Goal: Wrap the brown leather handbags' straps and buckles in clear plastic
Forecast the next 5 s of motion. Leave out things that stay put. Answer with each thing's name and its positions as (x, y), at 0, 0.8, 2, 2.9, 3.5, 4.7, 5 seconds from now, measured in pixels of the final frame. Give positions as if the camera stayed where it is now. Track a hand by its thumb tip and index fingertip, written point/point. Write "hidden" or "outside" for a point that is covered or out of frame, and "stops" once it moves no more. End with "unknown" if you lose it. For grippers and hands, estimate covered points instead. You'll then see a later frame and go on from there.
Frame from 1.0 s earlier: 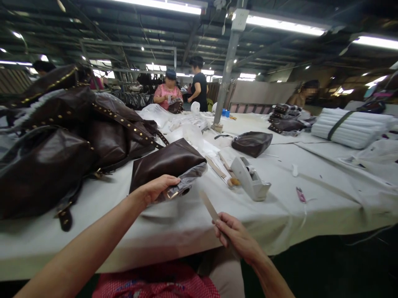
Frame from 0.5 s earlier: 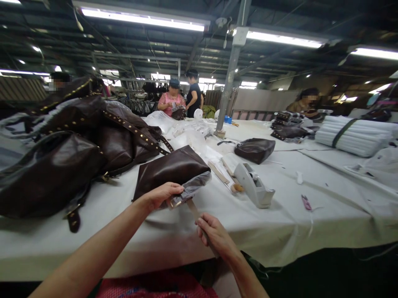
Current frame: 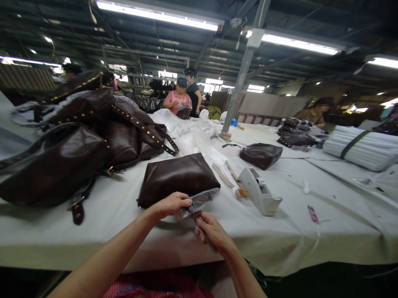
brown leather handbag: (178, 181) (177, 184) (178, 185) (180, 185) (181, 186) (183, 187) (185, 187)
cardboard strip: (203, 228) (197, 236) (190, 207) (192, 212) stops
left hand: (195, 202)/(190, 207) (190, 211)/(190, 216) (192, 218)/(195, 216) (191, 216)/(187, 209) (190, 220)/(188, 215) (190, 215)/(190, 220) (188, 217)/(190, 217)
right hand: (194, 216)/(192, 218) (188, 218)/(190, 217) (191, 202)/(192, 205) (201, 233)/(194, 234) (196, 214)/(192, 220) (193, 215)/(189, 211) (195, 215)/(189, 215)

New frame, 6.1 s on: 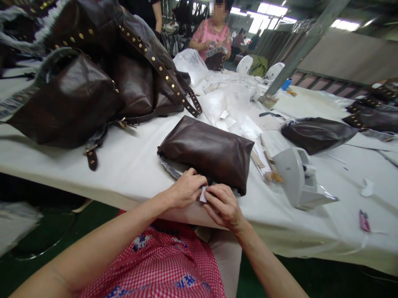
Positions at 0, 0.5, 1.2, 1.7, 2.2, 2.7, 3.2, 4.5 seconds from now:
brown leather handbag: (206, 155) (205, 150) (206, 151) (206, 150) (213, 149) stops
cardboard strip: (203, 195) (211, 192) (222, 187) (225, 184) (232, 181) (231, 182) (229, 182) (228, 186)
left hand: (201, 189)/(205, 191) (202, 190)/(203, 191) (221, 190)/(222, 190) (224, 186)/(224, 186) (229, 184)/(231, 184) (229, 186)/(230, 184) (231, 187)/(229, 186) (237, 187)/(229, 188)
right hand: (207, 204)/(201, 196) (208, 194)/(201, 193) (330, 175)/(327, 180) (340, 184)/(337, 190) (306, 210)/(299, 215) (238, 189)/(232, 195) (232, 185)/(231, 197) (228, 193)/(229, 191)

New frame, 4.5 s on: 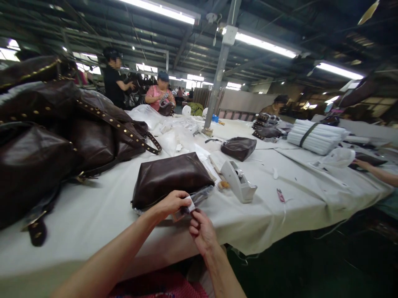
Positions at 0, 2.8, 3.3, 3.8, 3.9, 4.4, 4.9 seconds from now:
brown leather handbag: (31, 170) outside outside (136, 193) (133, 200) (122, 204) (112, 208)
left hand: (194, 202)/(191, 206) (22, 194)/(1, 184) (16, 203)/(24, 206) (167, 197)/(170, 195) (138, 203)/(147, 197) outside/(51, 270) (54, 287)/(53, 296)

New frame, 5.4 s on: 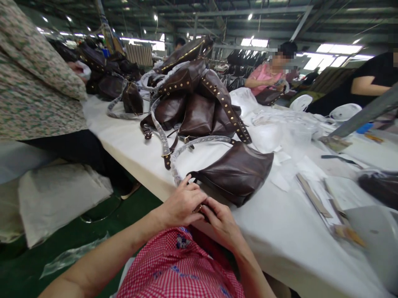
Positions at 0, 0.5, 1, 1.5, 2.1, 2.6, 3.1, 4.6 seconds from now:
brown leather handbag: (236, 173) (242, 172) (247, 174) (253, 175) (251, 174) (249, 174) (248, 174) (256, 180)
left hand: (203, 214)/(205, 204) (206, 209)/(220, 206) (216, 214)/(216, 207) (211, 209)/(210, 203) (185, 211)/(185, 220) unknown
right hand: (201, 207)/(196, 207) (216, 210)/(211, 213) (223, 212)/(218, 217) (240, 219)/(217, 210) (196, 205)/(188, 193) unknown

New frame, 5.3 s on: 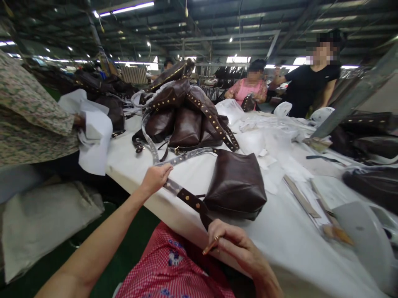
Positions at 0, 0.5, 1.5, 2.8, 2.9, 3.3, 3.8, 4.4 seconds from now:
brown leather handbag: (236, 185) (237, 185) (233, 174) (210, 162) (210, 162) (210, 162) (213, 160) (211, 159)
small clear plastic piece: hidden hidden (283, 158) (259, 159) (259, 159) (264, 161) (262, 185) (233, 192)
left hand: (172, 170)/(173, 172) (168, 191)/(170, 189) (245, 219)/(247, 222) (236, 190)/(233, 193) (237, 190)/(234, 193) (236, 190)/(233, 193) (245, 188)/(246, 193) (236, 191)/(234, 195)
right hand: (217, 241)/(212, 250) (246, 265)/(235, 266) unknown

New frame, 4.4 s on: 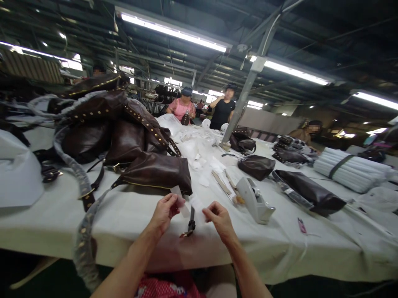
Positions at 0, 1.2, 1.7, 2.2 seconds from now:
small clear plastic piece: (177, 197) (187, 200) hidden hidden
left hand: (180, 195)/(179, 200) (183, 202)/(181, 208) (234, 210)/(238, 202) (240, 202)/(243, 202)
right hand: (204, 207)/(210, 214) (189, 203)/(187, 205) (235, 214)/(231, 218) (244, 213)/(235, 215)

